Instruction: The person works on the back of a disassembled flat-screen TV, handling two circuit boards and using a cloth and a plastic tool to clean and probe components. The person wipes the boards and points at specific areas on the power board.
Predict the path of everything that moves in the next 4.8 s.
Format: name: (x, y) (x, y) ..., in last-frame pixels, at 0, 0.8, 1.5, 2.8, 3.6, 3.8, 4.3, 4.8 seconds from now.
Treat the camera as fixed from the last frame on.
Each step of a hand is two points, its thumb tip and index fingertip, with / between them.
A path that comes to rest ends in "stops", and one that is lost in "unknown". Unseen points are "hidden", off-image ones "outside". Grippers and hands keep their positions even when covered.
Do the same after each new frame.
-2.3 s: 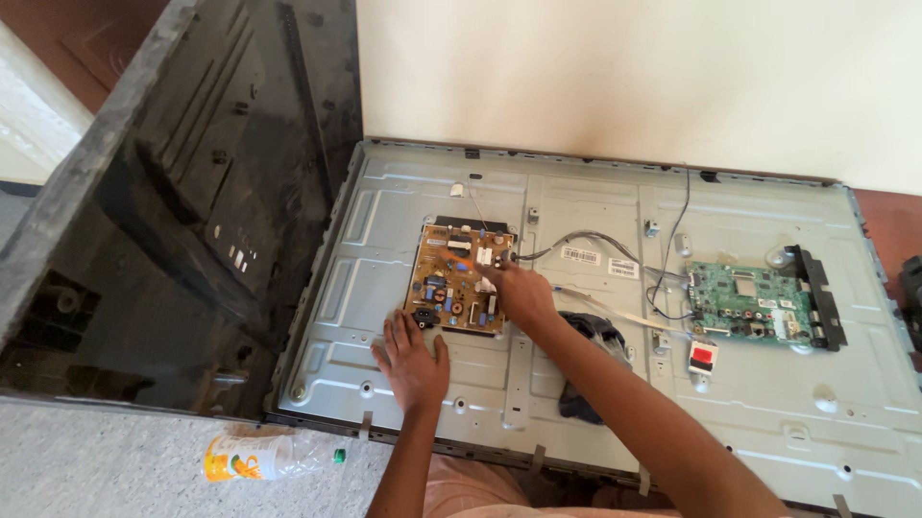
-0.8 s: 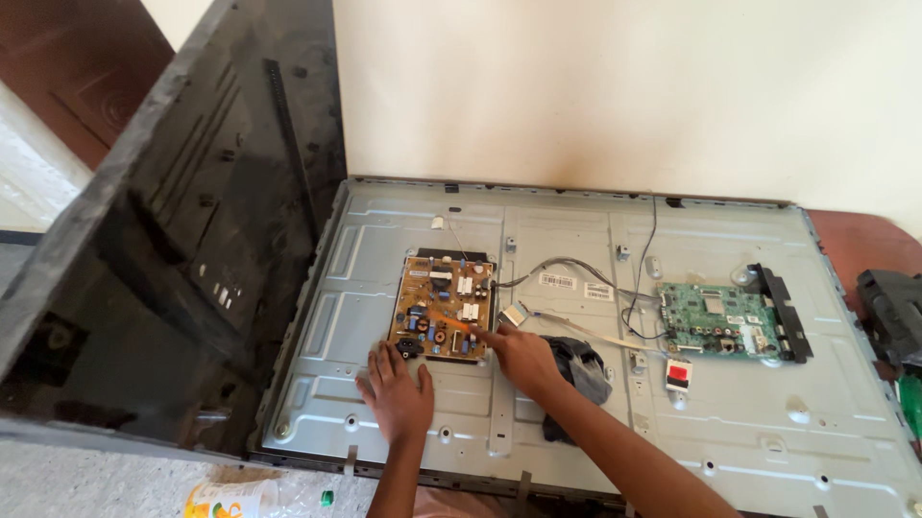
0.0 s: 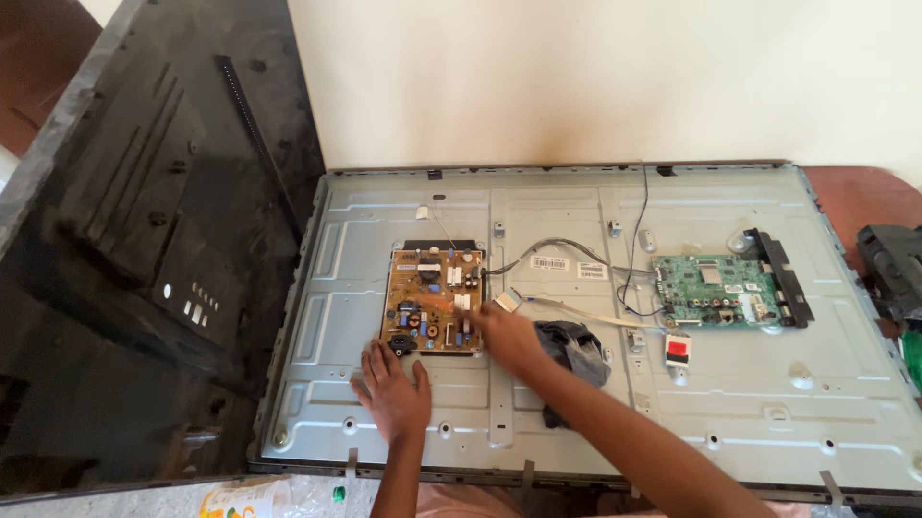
orange plastic brush: (444, 305) (432, 288) (427, 289) (642, 368) (661, 371) stops
left hand: (417, 363)/(379, 340) (417, 363)/(380, 340) (418, 363)/(380, 340) (440, 349)/(386, 320) (440, 349)/(390, 319) (442, 351)/(395, 320) stops
right hand: (488, 330)/(460, 301) (460, 302)/(435, 285) (460, 307)/(431, 281) (671, 408)/(670, 380) (772, 383)/(776, 374) outside outside outside

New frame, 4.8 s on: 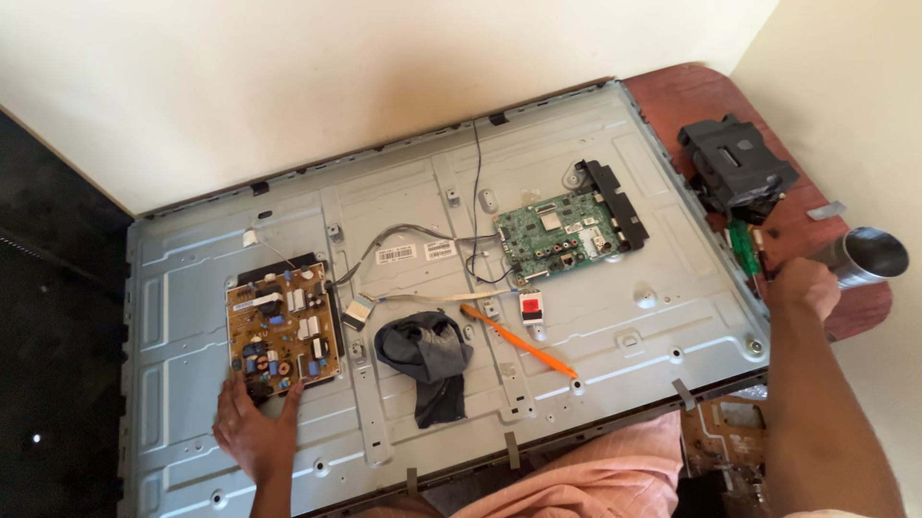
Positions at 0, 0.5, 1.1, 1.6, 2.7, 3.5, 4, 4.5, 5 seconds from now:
left hand: (303, 385)/(236, 374) (296, 386)/(230, 374) (285, 390)/(213, 385) (262, 396)/(190, 388) (245, 403)/(212, 388) (243, 404)/(213, 389) (242, 404)/(210, 389) (249, 395)/(215, 379) (251, 394)/(221, 374)
right hand: (763, 276)/(781, 280) (704, 241)/(698, 242) (325, 385)/(321, 377) (342, 362)/(340, 356) (264, 384)/(260, 381) (258, 386)/(256, 385) (259, 377)/(255, 380) (310, 364)/(297, 355) (583, 294)/(588, 272)

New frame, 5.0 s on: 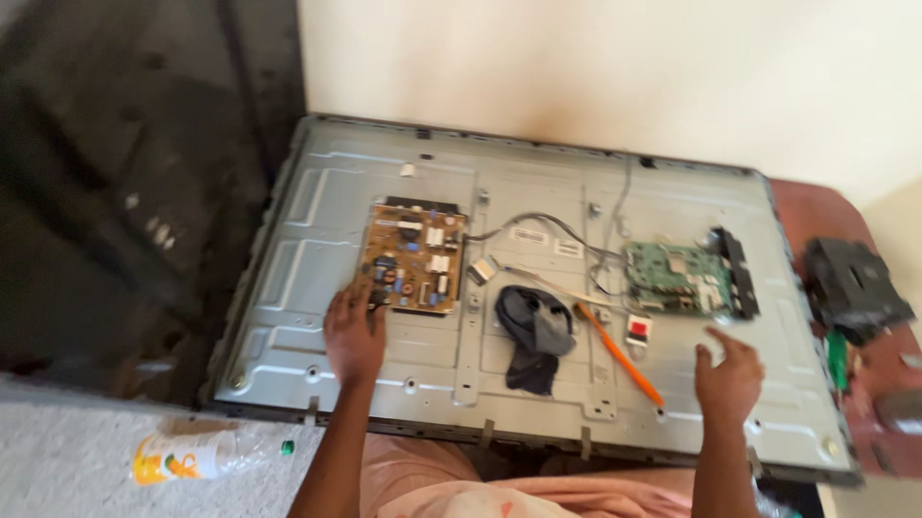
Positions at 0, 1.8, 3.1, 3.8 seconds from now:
green-handled screwdriver: (837, 360) hidden (394, 263) (386, 261)
left hand: (382, 307)/(367, 279) (381, 311)/(364, 287) (379, 315)/(361, 290) (365, 279)/(350, 251)

